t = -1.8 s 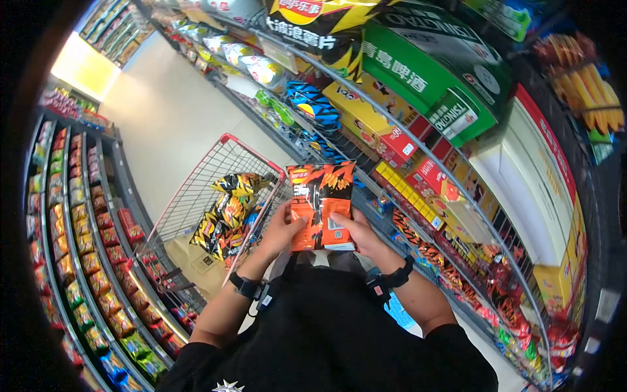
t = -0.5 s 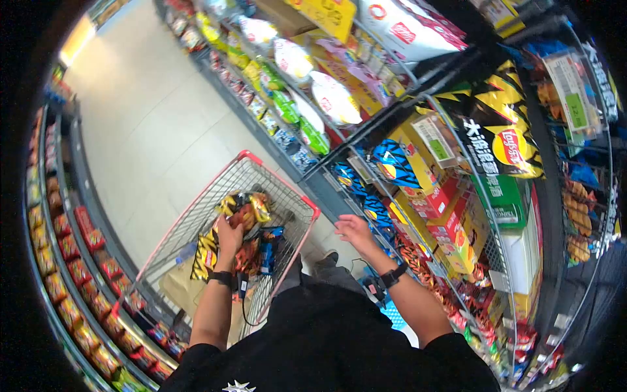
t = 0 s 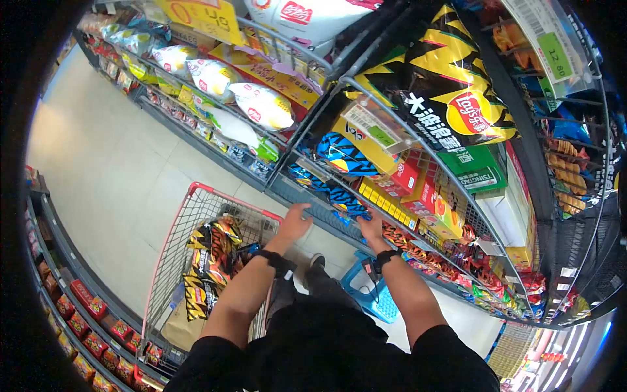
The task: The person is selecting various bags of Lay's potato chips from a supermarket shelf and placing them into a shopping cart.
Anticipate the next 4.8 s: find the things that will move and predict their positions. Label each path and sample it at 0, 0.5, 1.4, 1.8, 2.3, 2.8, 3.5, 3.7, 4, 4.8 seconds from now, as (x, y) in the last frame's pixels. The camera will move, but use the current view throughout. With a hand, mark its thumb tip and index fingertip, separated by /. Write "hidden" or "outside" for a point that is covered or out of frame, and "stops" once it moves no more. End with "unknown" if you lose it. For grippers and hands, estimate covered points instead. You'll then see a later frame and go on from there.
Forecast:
blue Lay's chip bag: (348, 204) (346, 201) (388, 286) (446, 305) (461, 312) (464, 308) (462, 326) (463, 330) (457, 332) (443, 323)
left hand: (311, 217)/(308, 205) (335, 211)/(332, 196) (381, 278)/(374, 258) (432, 308)/(424, 286) (452, 302)/(444, 292) (442, 311)/(444, 297) (440, 324)/(437, 308) (445, 330)/(443, 315) (443, 326)/(434, 314) (425, 319)/(414, 304)
right hand: (356, 216)/(368, 206) (356, 216)/(359, 213) (387, 283)/(381, 267) (445, 293)/(436, 287) (460, 305)/(451, 297) (460, 304)/(455, 294) (466, 317)/(467, 301) (464, 317)/(461, 306) (456, 326)/(447, 312) (439, 318)/(431, 308)

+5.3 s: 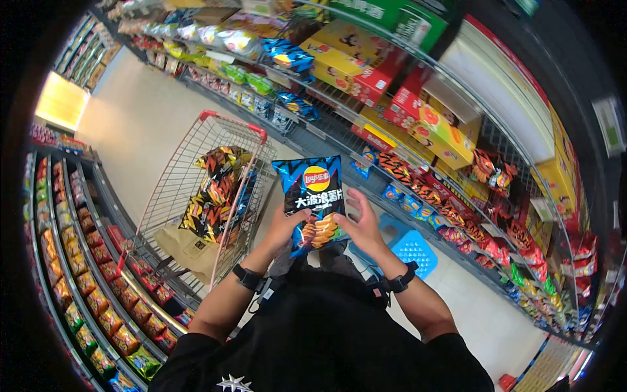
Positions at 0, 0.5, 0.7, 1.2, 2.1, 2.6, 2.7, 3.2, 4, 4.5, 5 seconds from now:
blue Lay's chip bag: (313, 203) (234, 197) (197, 195) (204, 188) stops
orange Lay's chip bag: (394, 167) (394, 167) (394, 167) (394, 167) (409, 141) (410, 142) (411, 143) (419, 172) (288, 199) (271, 209) (279, 207)
left hand: (308, 211)/(306, 201) (216, 197)/(215, 194) (189, 195)/(182, 191) (269, 151)/(267, 136) (399, 129)/(398, 123) (406, 131)/(407, 130) (407, 132)/(408, 132) (424, 146)/(421, 145) (235, 196)/(233, 162) (237, 209)/(249, 195) (246, 201)/(258, 189)
right hand: (334, 216)/(344, 192) (239, 198)/(250, 192) (249, 184)/(253, 182) (371, 180)/(375, 178) (427, 147)/(431, 149) (429, 155)/(429, 153) (433, 158)/(432, 156) (456, 191)/(455, 186) (279, 220)/(285, 199) (258, 217)/(264, 201) (268, 211)/(273, 202)

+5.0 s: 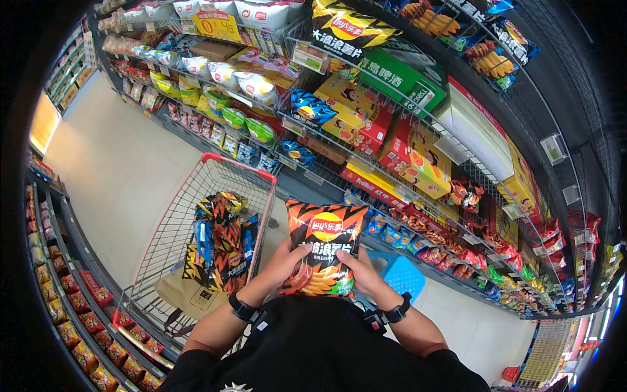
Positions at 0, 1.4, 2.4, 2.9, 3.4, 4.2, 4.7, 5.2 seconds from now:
orange Lay's chip bag: (322, 249) (318, 247) (308, 229) (325, 248) (324, 238) (330, 228) (304, 235) (292, 247)
left hand: (310, 245)/(312, 233) (304, 244)/(307, 233) (302, 238)/(292, 217) (313, 257)/(312, 236) (310, 244)/(305, 227) (303, 245)/(289, 218) (295, 242)/(292, 228) (283, 250)/(283, 244)
right hand: (338, 251)/(332, 244) (335, 248)/(329, 242) (342, 239)/(354, 212) (345, 240)/(344, 226) (337, 241)/(333, 236) (334, 240)/(341, 224) (328, 239)/(336, 217) (307, 244)/(302, 244)

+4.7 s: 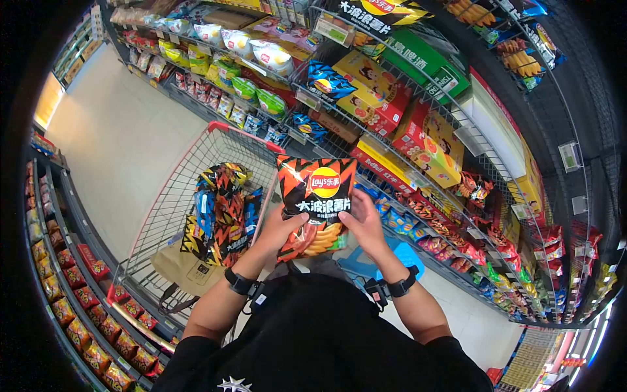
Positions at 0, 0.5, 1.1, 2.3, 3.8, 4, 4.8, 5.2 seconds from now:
orange Lay's chip bag: (315, 207) (305, 218) (218, 213) hidden hidden hidden (232, 239) (232, 239)
orange Lay's chip bag: (419, 206) (419, 206) (419, 206) (419, 206) (428, 223) (424, 217) (338, 241) (324, 234)
left hand: (305, 213)/(302, 198) (291, 222)/(290, 216) (210, 234)/(197, 216) (425, 196)/(423, 189) (471, 204)/(473, 197) (467, 214)/(466, 187) (345, 248)/(335, 232) (312, 247)/(301, 224)
right hand: (340, 212)/(350, 190) (316, 217)/(310, 217) (312, 228)/(307, 226) (452, 220)/(448, 217) (466, 229)/(463, 218) (471, 218)/(466, 211) (365, 238)/(355, 234) (336, 234)/(328, 228)

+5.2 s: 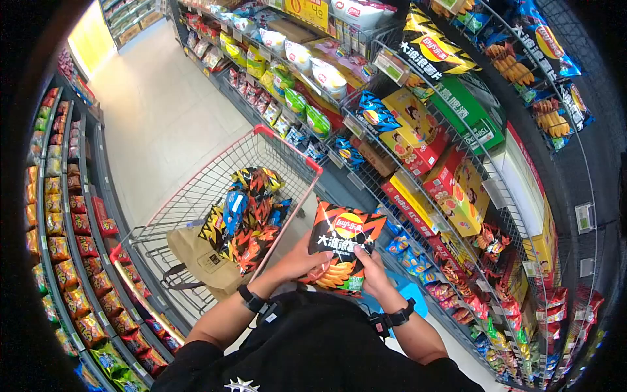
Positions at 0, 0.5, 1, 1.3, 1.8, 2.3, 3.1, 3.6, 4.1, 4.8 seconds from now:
orange Lay's chip bag: (342, 249) (358, 207) (361, 236) (367, 229) (356, 227) (353, 224) (276, 229) (209, 201) (316, 212) (316, 212)
left hand: (332, 255)/(326, 232) (350, 234)/(343, 202) (345, 242)/(346, 220) (352, 245)/(347, 206) (344, 222)/(340, 216) (336, 223)/(327, 209) (270, 238)/(266, 230) (209, 226)/(199, 212) (291, 193)/(290, 174) (507, 238)/(511, 229)
right hand: (356, 247)/(350, 242) (364, 239)/(373, 214) (382, 233)/(382, 217) (385, 220)/(384, 216) (366, 233)/(357, 230) (358, 237)/(358, 227) (291, 240)/(296, 235) (344, 251)/(339, 230) (564, 296)/(561, 300) (510, 252)/(510, 247)

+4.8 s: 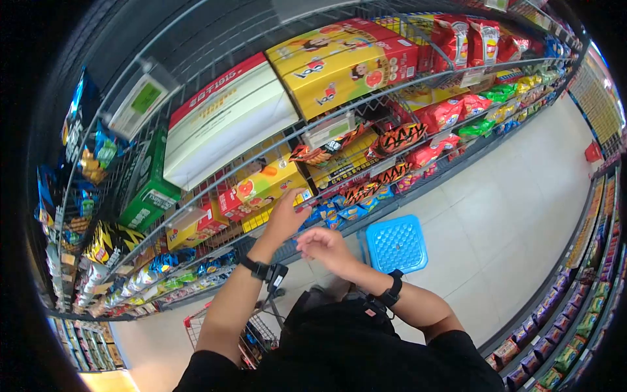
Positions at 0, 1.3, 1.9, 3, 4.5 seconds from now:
orange Lay's chip bag: (318, 150) (318, 150) (329, 145) (266, 285) (220, 362)
left hand: (308, 208)/(302, 191) (299, 174)/(299, 169) (303, 158)/(299, 151) (281, 306)/(263, 281) (236, 361)/(227, 355)
right hand: (303, 246)/(298, 241) (347, 190)/(356, 177) (369, 209)/(366, 200) (288, 292)/(287, 270) (237, 351)/(239, 342)

